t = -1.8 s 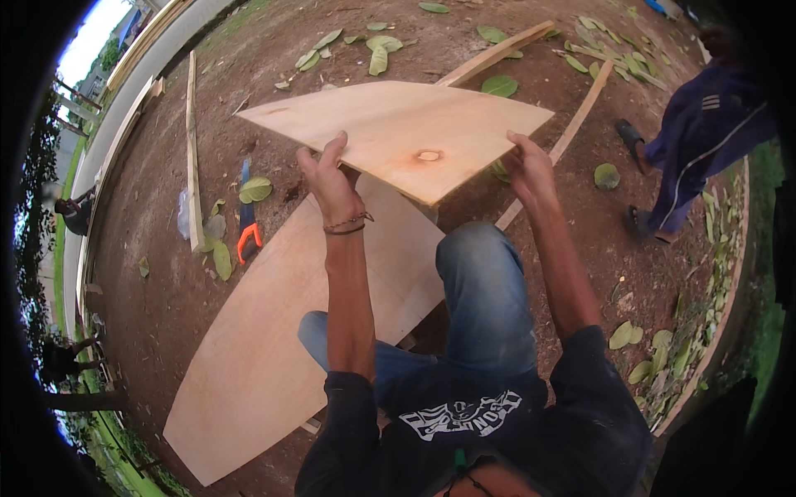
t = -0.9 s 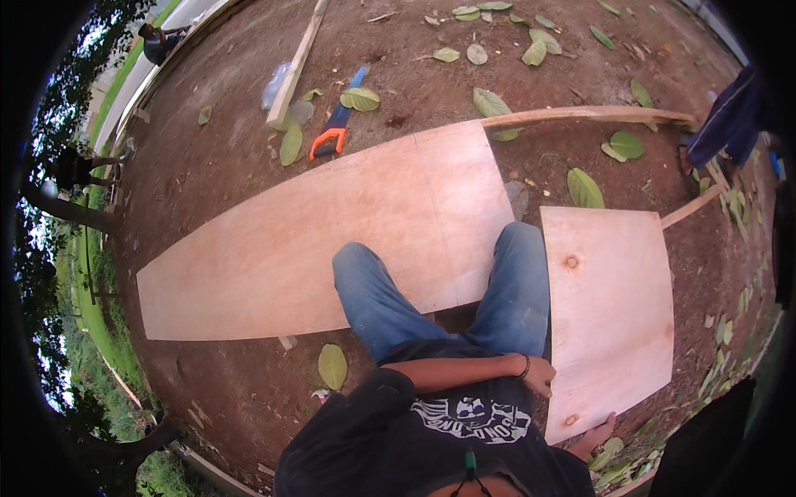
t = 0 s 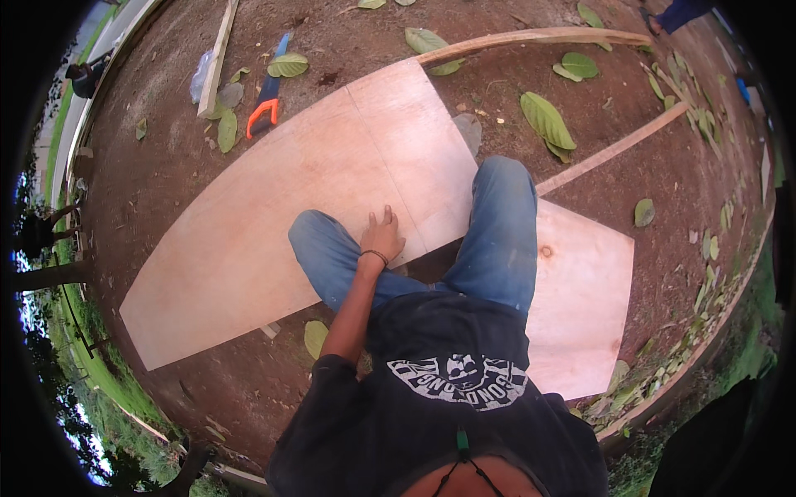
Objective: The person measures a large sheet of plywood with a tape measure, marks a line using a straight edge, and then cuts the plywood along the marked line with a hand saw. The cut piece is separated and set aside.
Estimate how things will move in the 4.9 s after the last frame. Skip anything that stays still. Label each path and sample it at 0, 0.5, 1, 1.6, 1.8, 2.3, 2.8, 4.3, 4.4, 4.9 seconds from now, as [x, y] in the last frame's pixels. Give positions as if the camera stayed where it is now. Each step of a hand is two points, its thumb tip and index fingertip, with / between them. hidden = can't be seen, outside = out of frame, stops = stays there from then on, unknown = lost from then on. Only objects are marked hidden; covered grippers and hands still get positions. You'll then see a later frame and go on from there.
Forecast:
small plywood piece: [578, 298] [598, 321] [588, 319] [576, 293] stops
left hand: [402, 241]/[393, 214] [430, 262]/[425, 232] [420, 231]/[408, 207] [418, 233]/[411, 203] [409, 237]/[401, 207] [415, 224]/[402, 199] [356, 211]/[347, 195] [345, 326]/[346, 329] [340, 329]/[341, 333] [357, 353]/[353, 358]
right hand: [549, 386]/[563, 386] [567, 400]/[579, 403] [560, 392]/[570, 398] [541, 280]/[565, 276] [527, 262]/[554, 267] [546, 248]/[557, 244] [557, 170]/[560, 157] [430, 222]/[422, 209] [427, 224]/[419, 212] [421, 213]/[419, 203]

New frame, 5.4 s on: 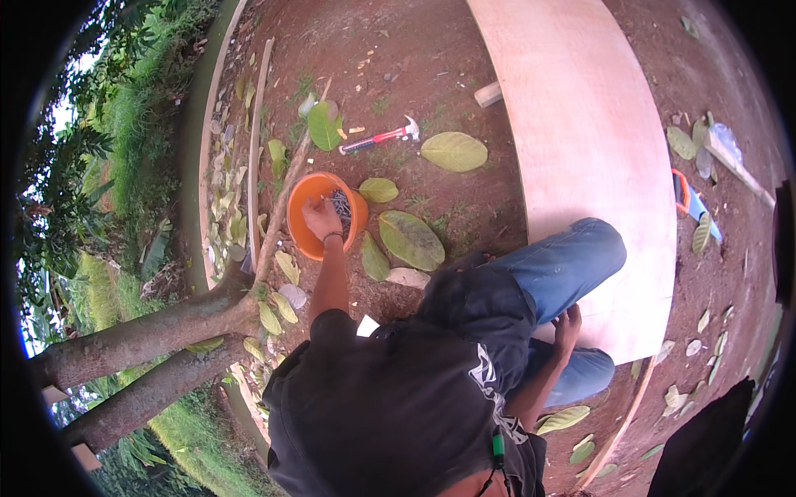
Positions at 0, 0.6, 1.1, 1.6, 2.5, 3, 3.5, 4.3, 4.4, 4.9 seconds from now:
hand saw with orange handle: [694, 205] [694, 205] [695, 205] [705, 234] [653, 306] [661, 329] [647, 314] stops
left hand: [332, 197]/[315, 195] [641, 264]/[654, 238] [631, 267]/[647, 249] [633, 255]/[653, 237] [641, 251]/[660, 231] [639, 250]/[659, 233] [663, 282]/[664, 274] stops
right hand: [564, 306]/[566, 299] [602, 299]/[609, 297] [670, 202]/[683, 200] [700, 233]/[689, 235] [626, 329]/[623, 344] [640, 334]/[636, 335] [611, 321]/[598, 326] stops

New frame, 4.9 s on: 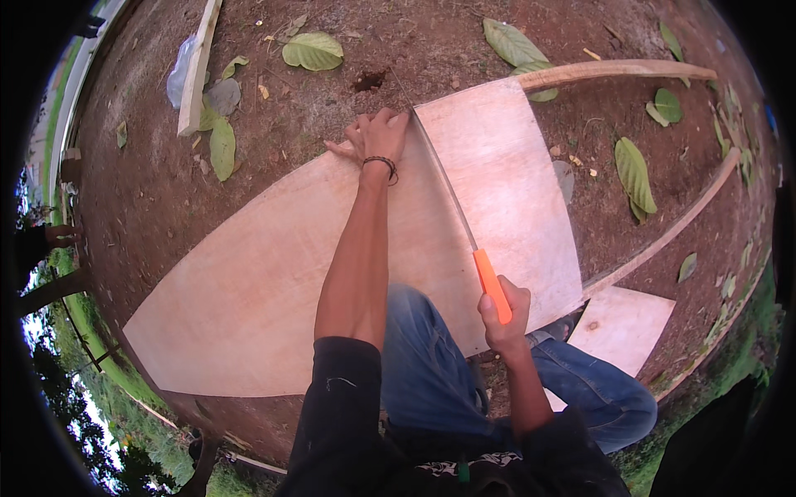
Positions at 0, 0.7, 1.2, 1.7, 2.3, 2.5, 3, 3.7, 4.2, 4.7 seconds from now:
hand saw with orange handle: [461, 217] [436, 139] [430, 134] [443, 187] [445, 166] [433, 152] [461, 235] [423, 95] [445, 190] [465, 236]
left hand: [402, 113]/[395, 118] [393, 104]/[386, 118] [392, 105]/[386, 120] [388, 107]/[381, 122] [390, 109]/[383, 123] [391, 109]/[384, 123] [385, 110]/[379, 124] [397, 106]/[391, 121] [389, 107]/[383, 123] [386, 111]/[381, 127]
right hand: [478, 289]/[486, 298] [459, 214]/[466, 230] [450, 202]/[458, 220] [456, 249]/[460, 259] [473, 230]/[471, 248] [457, 217]/[459, 237] [468, 281]/[469, 290] [445, 162]/[454, 188] [465, 248]/[459, 257] [469, 294]/[472, 304]

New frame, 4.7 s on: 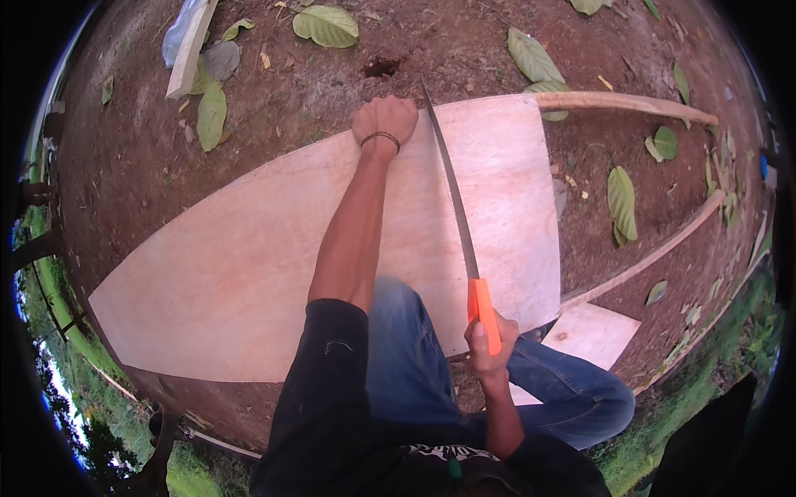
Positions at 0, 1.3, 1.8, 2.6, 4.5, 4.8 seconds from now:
hand saw with orange handle: [466, 245] [456, 220] [447, 157] [452, 198] [441, 124] [451, 165]
left hand: [398, 103]/[388, 117] [396, 102]/[385, 115] [399, 102]/[387, 115] [404, 98]/[390, 114] [379, 115]/[365, 130] [379, 110]/[366, 124]
right hand: [465, 302]/[465, 312] [459, 267]/[462, 277] [454, 225]/[454, 235] [455, 247]/[455, 256] [450, 224]/[451, 238] [455, 217]/[456, 230]

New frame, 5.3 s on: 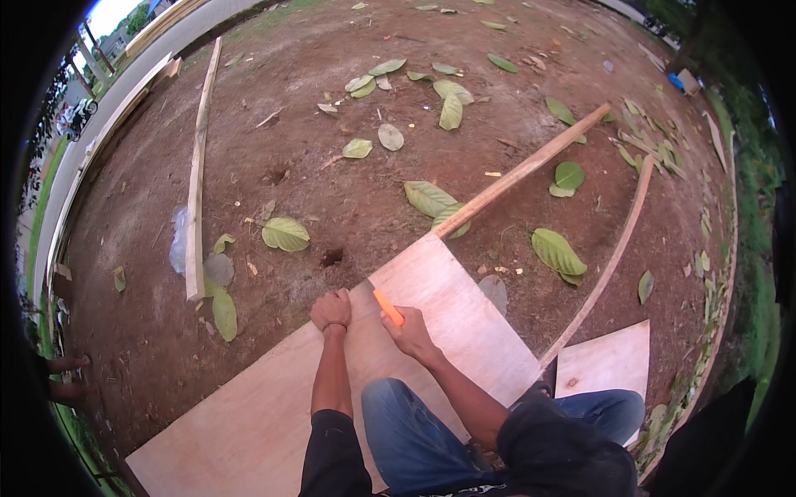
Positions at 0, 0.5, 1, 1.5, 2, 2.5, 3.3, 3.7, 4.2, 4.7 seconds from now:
hand saw with orange handle: [373, 287] [379, 311] [408, 348] [418, 366] [393, 324] [381, 300] [389, 313] [390, 320] [378, 282] [373, 288]
right hand: [390, 326]/[397, 335] [401, 352]/[410, 360] [426, 387]/[431, 394] [434, 397]/[441, 403] [410, 357]/[417, 363] [402, 346]/[411, 356] [405, 348]/[413, 357] [409, 347]/[417, 357] [400, 326]/[410, 337] [405, 324]/[416, 344]

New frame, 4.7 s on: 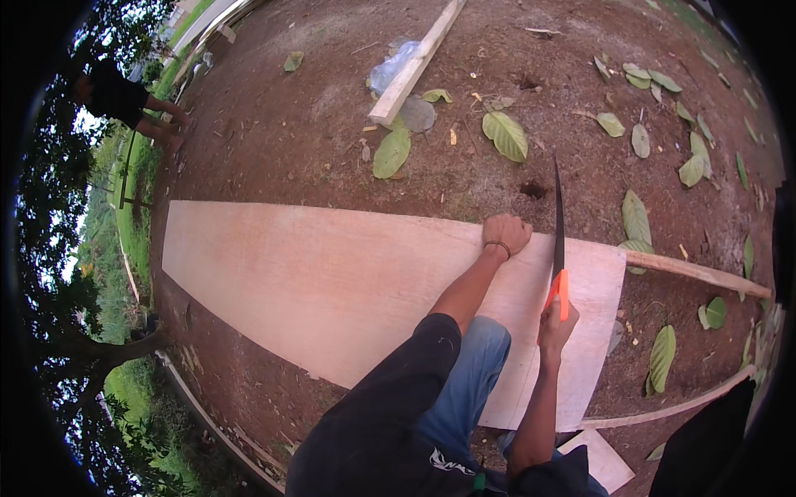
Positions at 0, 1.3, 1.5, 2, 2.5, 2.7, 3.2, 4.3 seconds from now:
hand saw with orange handle: [558, 251] [553, 292] [543, 322] [561, 251] [560, 246] [541, 350] [548, 296] [539, 350]
left hand: [524, 222]/[511, 229] [521, 219]/[510, 226] [519, 221]/[508, 228] [519, 220]/[507, 226] [521, 222]/[507, 227] [509, 221]/[493, 225] stops
right hand: [555, 303]/[545, 325] [555, 342]/[544, 366] [541, 361]/[533, 377] [555, 302]/[547, 322] [554, 296]/[549, 317] [531, 390]/[522, 391] [540, 335]/[537, 339] [526, 388]/[524, 385]

